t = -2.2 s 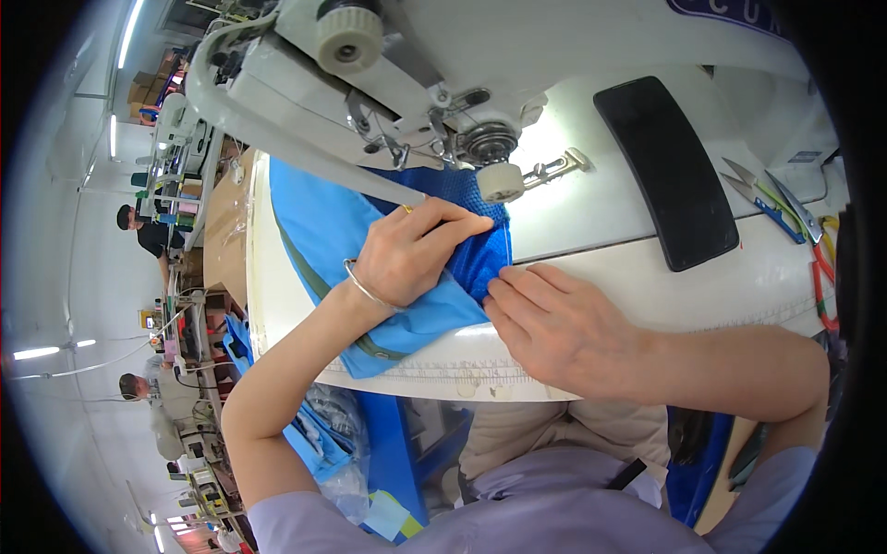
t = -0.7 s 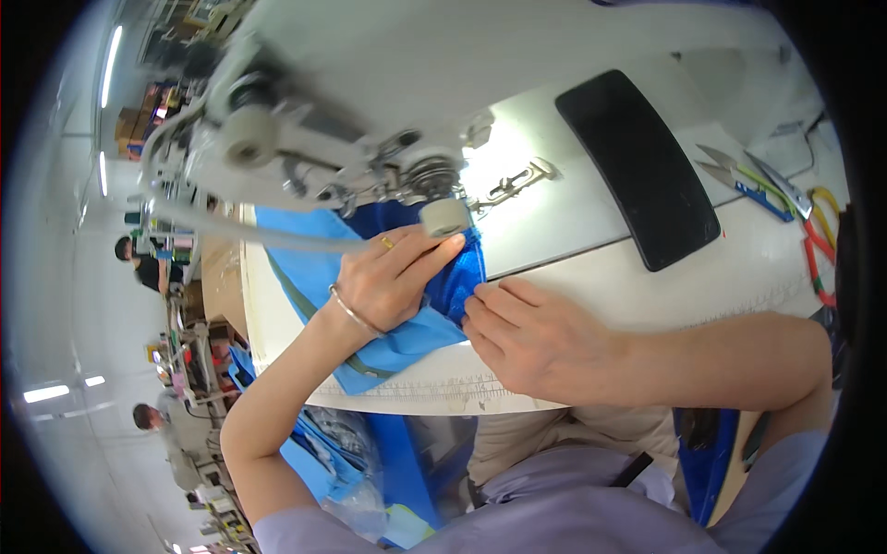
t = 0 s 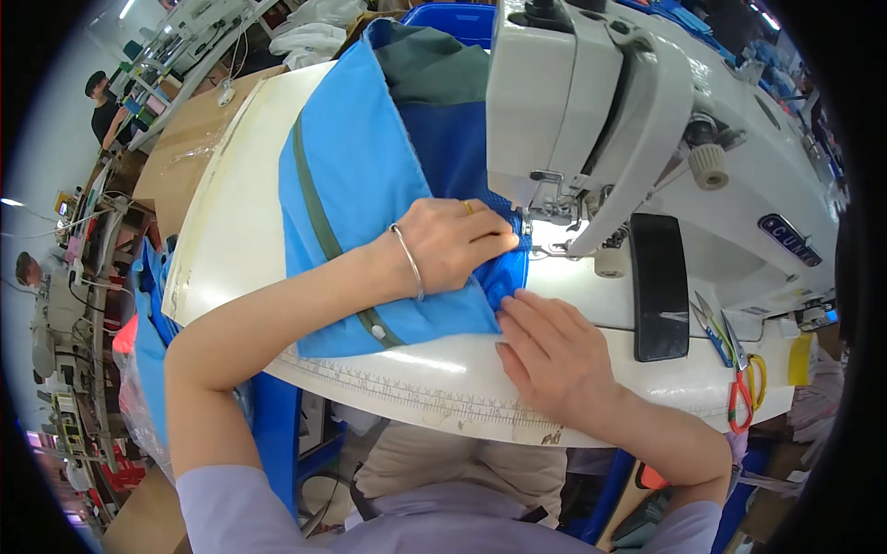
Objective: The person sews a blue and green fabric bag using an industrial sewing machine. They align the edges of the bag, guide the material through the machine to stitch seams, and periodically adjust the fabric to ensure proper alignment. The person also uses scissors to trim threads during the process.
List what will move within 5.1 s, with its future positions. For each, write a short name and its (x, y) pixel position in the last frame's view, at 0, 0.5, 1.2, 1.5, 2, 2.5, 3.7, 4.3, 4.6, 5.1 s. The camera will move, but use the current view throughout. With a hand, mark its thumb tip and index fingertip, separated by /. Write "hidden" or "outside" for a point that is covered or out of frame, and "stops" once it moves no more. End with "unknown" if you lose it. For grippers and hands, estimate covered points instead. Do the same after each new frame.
blue and green fabric bag: (381, 187) (379, 181) (377, 178) (383, 177) (397, 171) (403, 153) (202, 179) (276, 236) (240, 278) (237, 226)
left hand: (481, 249)/(507, 243) (487, 246)/(505, 243) (486, 230)/(509, 226) (483, 229)/(507, 225) (489, 233)/(512, 231) (502, 220)/(520, 212) (104, 221)/(127, 188) (192, 289)/(204, 282) (177, 329)/(158, 296) (200, 337)/(203, 309)
right hand: (504, 350)/(506, 319) (507, 344)/(508, 311) (519, 317)/(520, 288) (604, 225)/(609, 215) (606, 227)/(607, 220) (588, 255)/(594, 255) (498, 408)/(509, 382) (504, 396)/(514, 372) (509, 400)/(517, 374) (495, 407)/(509, 379)

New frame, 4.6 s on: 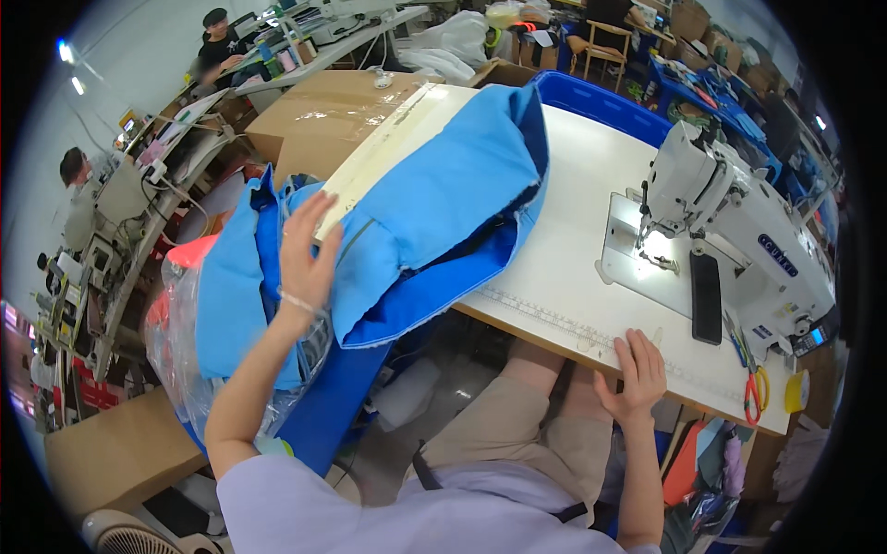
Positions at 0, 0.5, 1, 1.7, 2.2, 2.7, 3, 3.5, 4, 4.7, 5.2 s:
blue and green fabric bag: (441, 215) (414, 182) (428, 174) (616, 114) hidden hidden hidden hidden hidden hidden hidden
blue and green fabric bag: (238, 280) (238, 280) (238, 280) (236, 298) (184, 185) (518, 127) (522, 180) (523, 224) (501, 136) (521, 284) (546, 240)
left hand: (344, 236)/(334, 200) (326, 265)/(344, 240) (354, 268)/(372, 238) (259, 249)/(233, 245) (130, 104)/(126, 96) unknown
right hand: (603, 369)/(620, 340) (596, 369)/(615, 342) (591, 368)/(608, 344) (610, 370)/(622, 342) (575, 321)/(576, 275) (563, 212)/(560, 190) (582, 167)/(584, 159) (565, 28)/(497, 46) (420, 208)/(404, 213) (459, 475)/(466, 444) (522, 408)/(543, 364)

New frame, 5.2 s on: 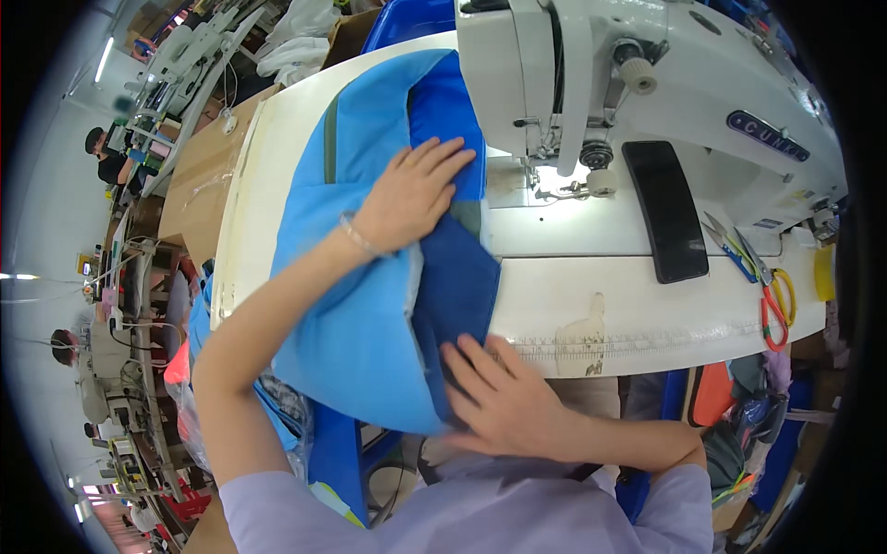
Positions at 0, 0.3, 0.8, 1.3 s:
blue and green fabric bag: (385, 256) (402, 249) (428, 263) (421, 257)
left hand: (451, 191)/(469, 157) (488, 255)/(499, 195) (522, 213)/(506, 168) (478, 222)/(489, 189)
right hand: (446, 439)/(457, 384) (502, 376)/(502, 334) (520, 337)/(524, 281) (512, 405)/(500, 359)

